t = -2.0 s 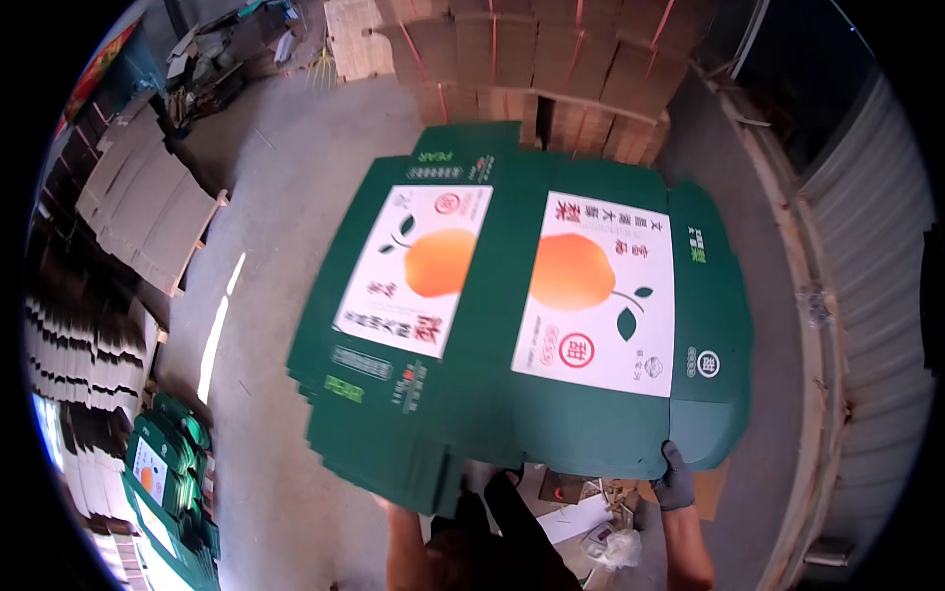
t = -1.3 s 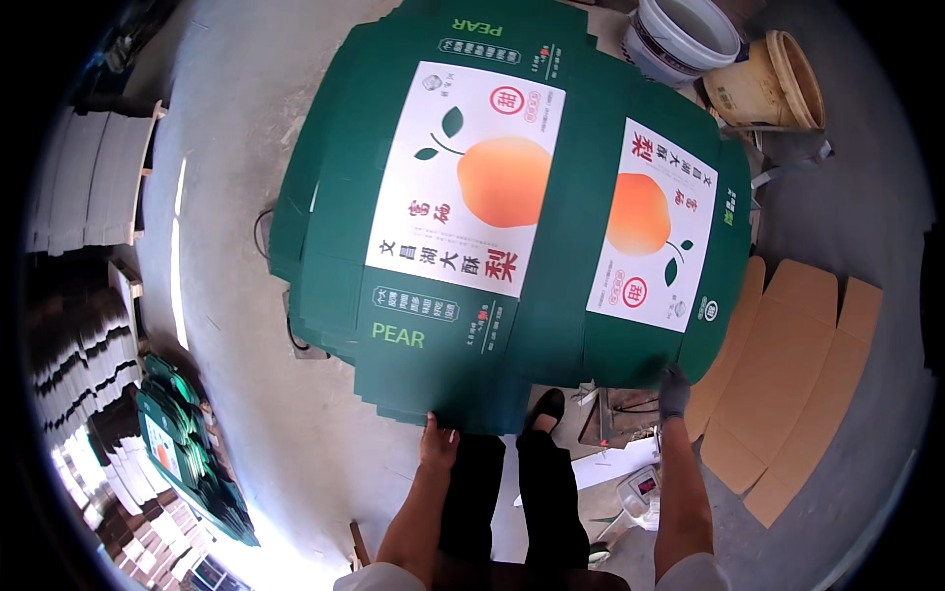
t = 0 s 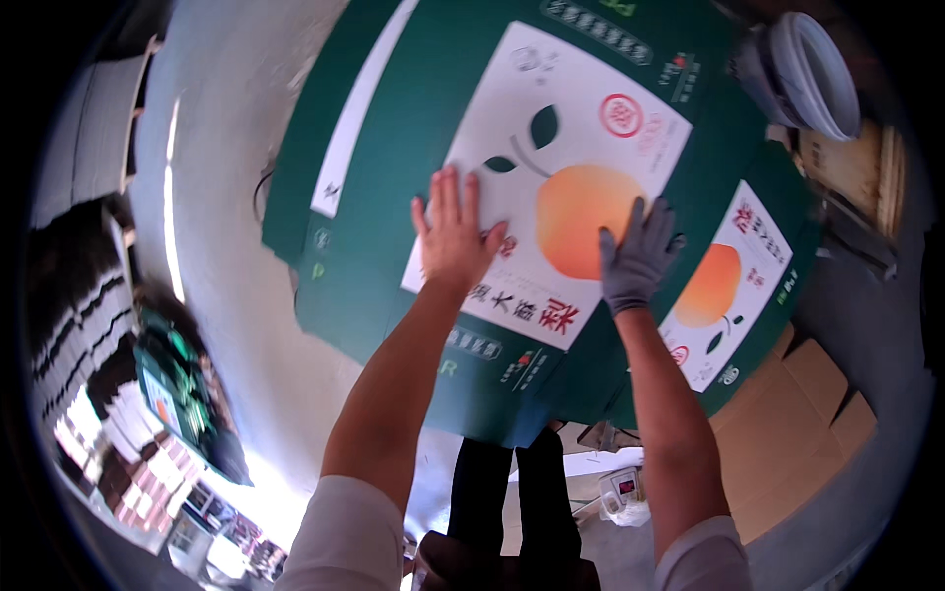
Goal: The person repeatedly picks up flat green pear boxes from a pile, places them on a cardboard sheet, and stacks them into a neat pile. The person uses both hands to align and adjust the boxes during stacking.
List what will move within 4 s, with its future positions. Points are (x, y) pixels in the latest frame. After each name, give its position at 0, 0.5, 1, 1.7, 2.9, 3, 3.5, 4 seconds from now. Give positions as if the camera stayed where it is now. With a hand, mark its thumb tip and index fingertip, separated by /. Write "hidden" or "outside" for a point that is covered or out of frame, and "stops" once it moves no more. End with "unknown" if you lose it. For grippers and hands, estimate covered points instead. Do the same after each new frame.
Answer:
bundle of flat green pear boxes: (591, 236) (605, 230) (627, 278) stops
right hand: (601, 227)/(640, 199) (609, 216)/(646, 191) (584, 479)/(594, 464) (662, 559)/(658, 555) outside outside outside outside

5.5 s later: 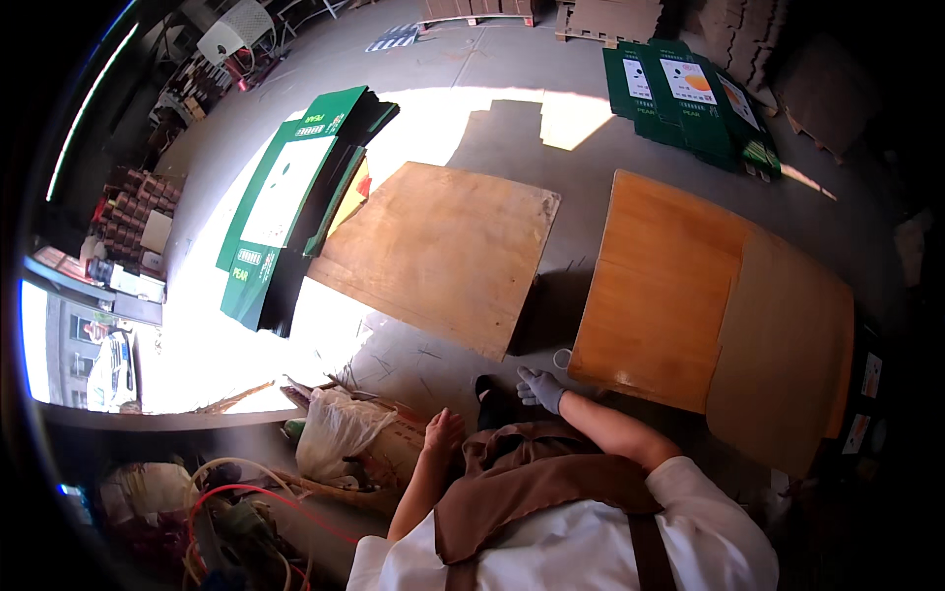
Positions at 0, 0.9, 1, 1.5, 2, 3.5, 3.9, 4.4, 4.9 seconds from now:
green box panel with PEAR lettering: (286, 192) (286, 192) (286, 192) (286, 192) (286, 192) (435, 193) (484, 184) stops
stack of brown cardboard blanks: (790, 352) (790, 352) (790, 352) (790, 352) (790, 352) (790, 352) (790, 352) (785, 346) (769, 346)
left hand: (446, 410)/(450, 409) (425, 305)/(429, 314) (432, 288)/(439, 297) (354, 318)/(359, 323) (265, 346)/(265, 350) (400, 354)/(415, 360) (436, 358)/(428, 364) (706, 386)/(704, 397) (698, 387)/(694, 394)
right hand: (517, 368)/(516, 377) (505, 323)/(506, 333) (518, 305)/(518, 315) (537, 313)/(544, 309) (327, 256)/(329, 242) (517, 270)/(528, 270) (726, 440)/(735, 441) (785, 435)/(777, 430) (771, 434)/(764, 429)

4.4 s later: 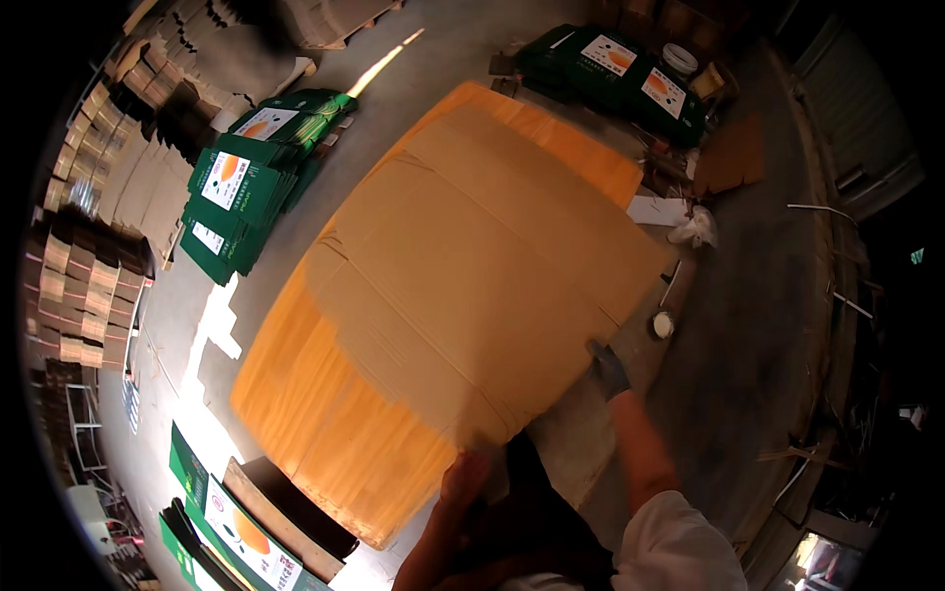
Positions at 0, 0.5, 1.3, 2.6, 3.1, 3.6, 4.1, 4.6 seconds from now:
green pear box lid panel with brown back: (472, 281) (468, 302) (424, 364) (294, 363) (193, 547) (214, 531) (255, 495) (309, 464)
stack of brown cardboard blanks: (487, 270) (481, 289) (447, 343) (461, 342) stops
left hand: (459, 454)/(477, 450) (454, 466)/(462, 471) (401, 518)/(407, 521) (363, 559)/(334, 534) unknown
right hand: (593, 340)/(587, 331) (574, 373)/(569, 362) (579, 378)/(594, 368) (417, 531)/(410, 515) (220, 347)/(249, 298) unknown

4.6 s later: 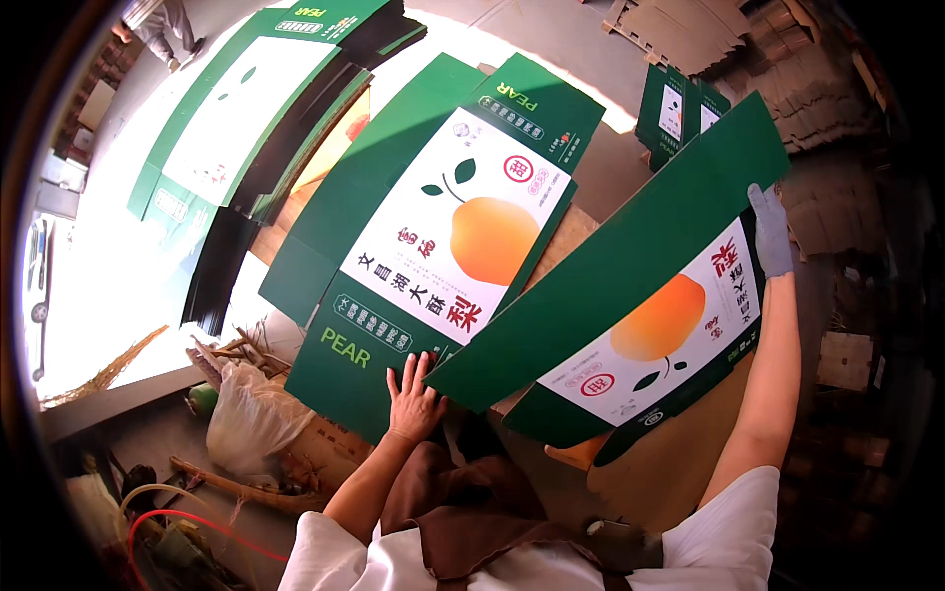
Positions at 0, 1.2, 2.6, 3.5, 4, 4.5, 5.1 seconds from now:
green box panel with PEAR lettering: (461, 225) (462, 250) (468, 262) (477, 269) stops
green pear box lid panel with brown back: (657, 325) (611, 321) (604, 334) stops
left hand: (445, 398)/(444, 365) (465, 381)/(457, 373) (462, 407)/(466, 375) (462, 400)/(471, 360) stops
right hand: (755, 188)/(748, 173) (643, 182)/(649, 187) (605, 173)/(609, 171) stops

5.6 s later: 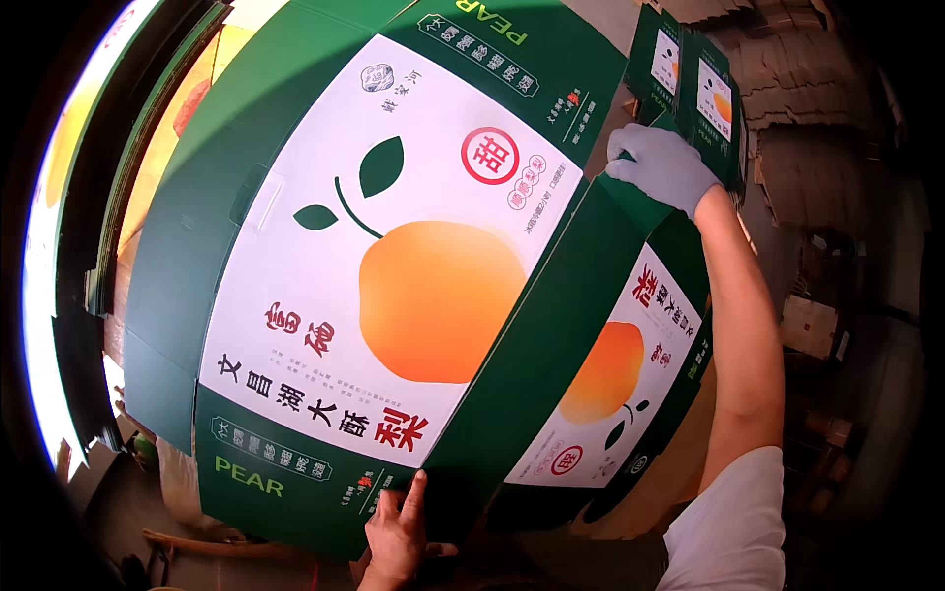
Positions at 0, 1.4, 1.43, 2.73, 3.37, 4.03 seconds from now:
green box panel with PEAR lettering: (391, 266) (380, 317) (379, 333) (389, 288) stops
left hand: (448, 538)/(418, 475) (438, 539)/(419, 477) (437, 539)/(420, 480) (427, 488)/(434, 464) (419, 485)/(417, 462) (94, 452)/(94, 457)
right hand: (619, 165)/(626, 159) (584, 193)/(593, 158) (582, 199)/(591, 161) (425, 339)/(430, 268) (418, 289)/(452, 228) (157, 413)/(157, 383)

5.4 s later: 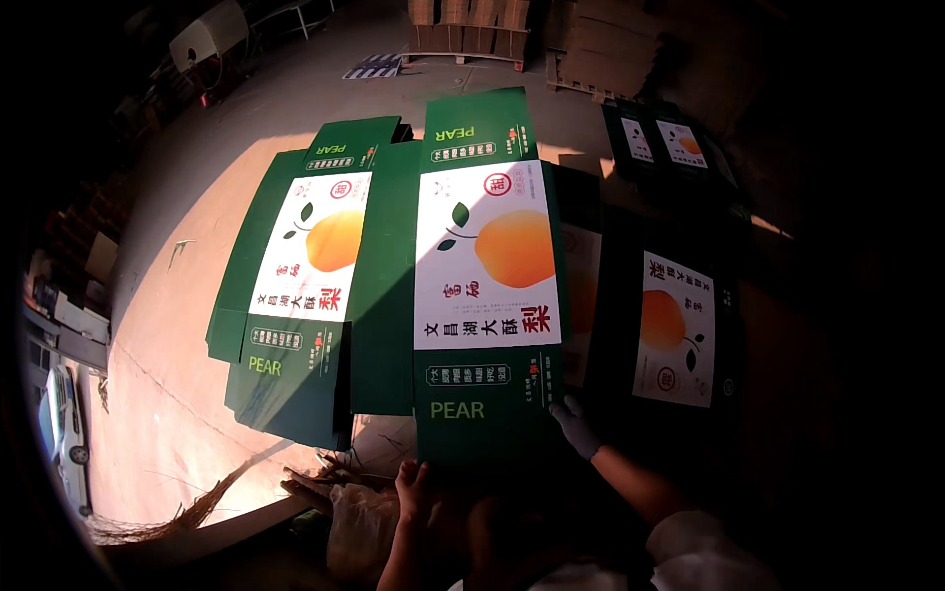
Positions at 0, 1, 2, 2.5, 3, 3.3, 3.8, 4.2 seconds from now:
green box panel with PEAR lettering: (484, 254) (547, 289) stops
green pear box lid panel with brown back: hidden (770, 375) (887, 376) (751, 366) (723, 362) (717, 343) (674, 345) (657, 348)
left hand: (424, 464)/(419, 465) (662, 432)/(669, 411) (672, 423)/(669, 400) (683, 384)/(677, 393) (656, 430)/(646, 431) (656, 437)/(649, 437) (624, 434)/(617, 433) (606, 429)/(601, 412)
right hand: (549, 408)/(551, 410) (777, 458)/(778, 459) unknown

